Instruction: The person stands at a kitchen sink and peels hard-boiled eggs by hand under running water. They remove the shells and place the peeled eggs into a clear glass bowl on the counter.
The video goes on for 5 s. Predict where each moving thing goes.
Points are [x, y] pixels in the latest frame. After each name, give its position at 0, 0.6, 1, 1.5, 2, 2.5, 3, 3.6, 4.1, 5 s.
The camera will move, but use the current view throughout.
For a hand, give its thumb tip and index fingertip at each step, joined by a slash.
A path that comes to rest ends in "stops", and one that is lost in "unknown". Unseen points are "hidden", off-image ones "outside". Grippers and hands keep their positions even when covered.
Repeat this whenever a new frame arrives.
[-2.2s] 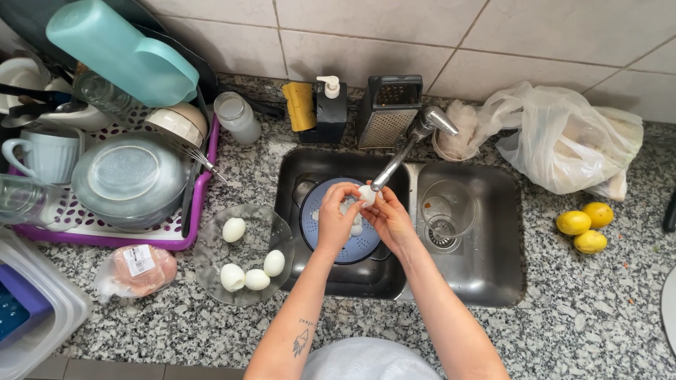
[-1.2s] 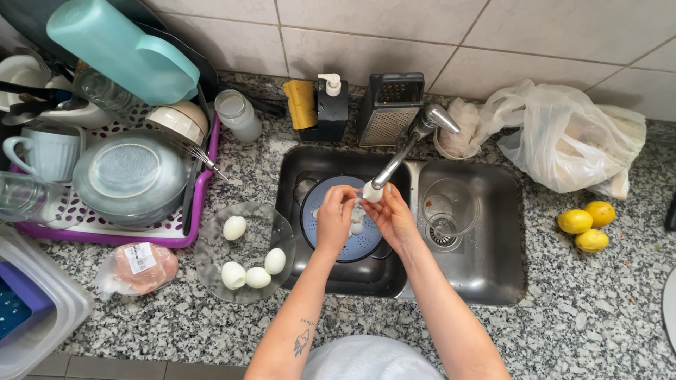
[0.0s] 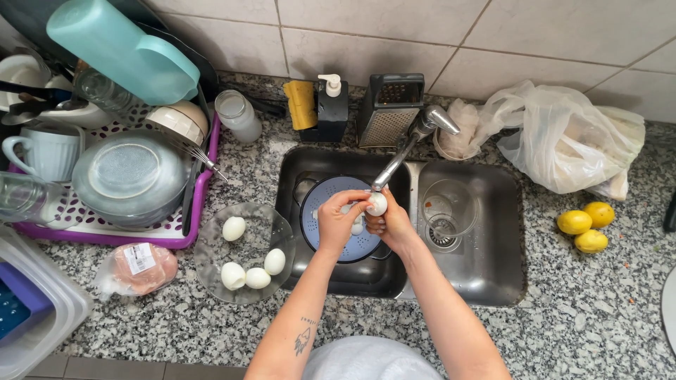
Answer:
white hard-boiled egg: [376, 204] [377, 200] [376, 198] [372, 198] [368, 195] stops
left hand: [373, 202]/[369, 194] [371, 201]/[367, 200] [372, 204]/[363, 202] [371, 205]/[360, 200] [362, 200]/[361, 189] [363, 198]/[359, 193] [358, 196]/[356, 199] [361, 197]/[361, 181] [361, 199]/[359, 195] [354, 197]/[356, 195]
right hand: [384, 186]/[372, 209] [383, 185]/[372, 206] [382, 184]/[369, 203] [384, 186]/[365, 200] [379, 190]/[368, 181] [376, 192]/[369, 180] [375, 195]/[363, 184] [378, 192]/[374, 186] [380, 190]/[364, 189] [370, 195]/[370, 190]

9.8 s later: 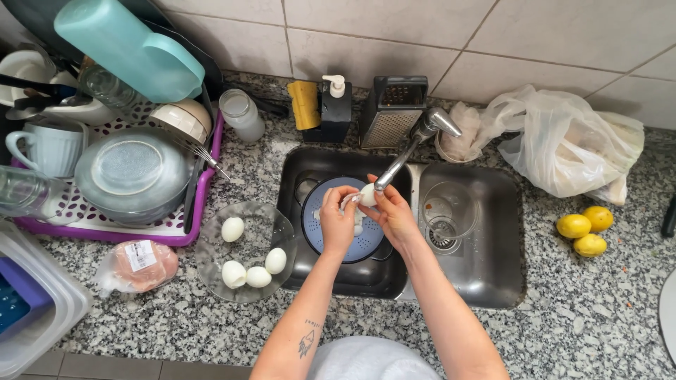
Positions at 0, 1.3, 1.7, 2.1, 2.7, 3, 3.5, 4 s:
white hard-boiled egg: [369, 195] [374, 191] [386, 196] [378, 246] [271, 231] [222, 258] stops
white hard-boiled egg: hidden hidden hidden hidden hidden hidden [368, 203] [409, 201]
left hand: [357, 197]/[356, 193] [348, 220]/[352, 189] [360, 195]/[368, 195] [377, 189]/[382, 175] [343, 221]/[346, 206] [339, 224]/[347, 209] [364, 198]/[359, 201] [361, 205]/[359, 204]
right hand: [374, 189]/[369, 177] [367, 199]/[383, 174] [380, 205]/[395, 184] [374, 253]/[379, 235] [282, 235]/[277, 217] [373, 191]/[370, 194] [363, 212]/[369, 197] [405, 209]/[415, 193]

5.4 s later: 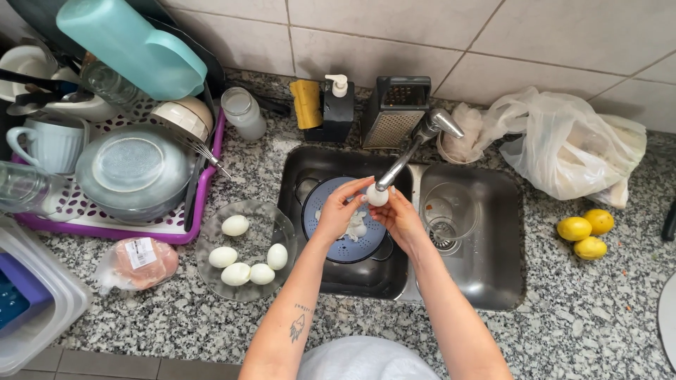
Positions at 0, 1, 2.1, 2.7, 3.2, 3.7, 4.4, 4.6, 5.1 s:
left hand: [370, 194]/[372, 178] [366, 197]/[364, 192] [365, 199]/[365, 183] [365, 201]/[363, 199] [358, 199]/[354, 198] [361, 203]/[360, 189] [368, 195]/[366, 190] [370, 197]/[365, 192] [368, 196]/[361, 198]
right hand: [390, 189]/[378, 189] [384, 192]/[375, 193] [374, 208]/[380, 188] [365, 209]/[380, 186] [366, 202]/[374, 184] [380, 200]/[379, 185] stops

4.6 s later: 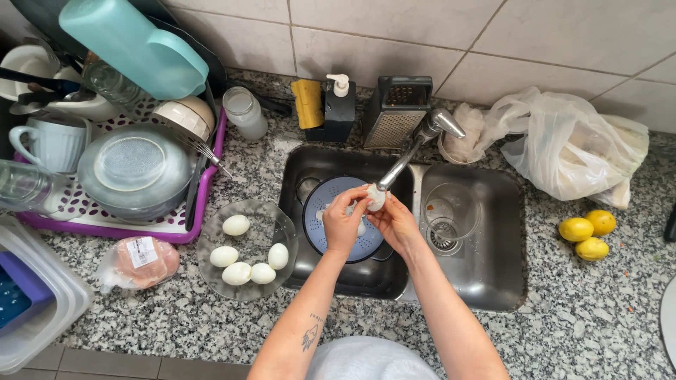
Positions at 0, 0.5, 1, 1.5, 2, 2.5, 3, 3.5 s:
left hand: [372, 197]/[367, 192] [370, 196]/[363, 198] [369, 200]/[347, 188] [369, 198]/[367, 182] [363, 192]/[358, 189] [374, 199]/[367, 185] [364, 195]/[361, 185] [365, 200]/[369, 188]
right hand: [386, 196]/[376, 192] [385, 195]/[376, 189] [378, 197]/[378, 184] [374, 198]/[381, 181] [373, 201]/[380, 181] [371, 205]/[375, 181] [367, 201]/[375, 178] [377, 192]/[372, 180]

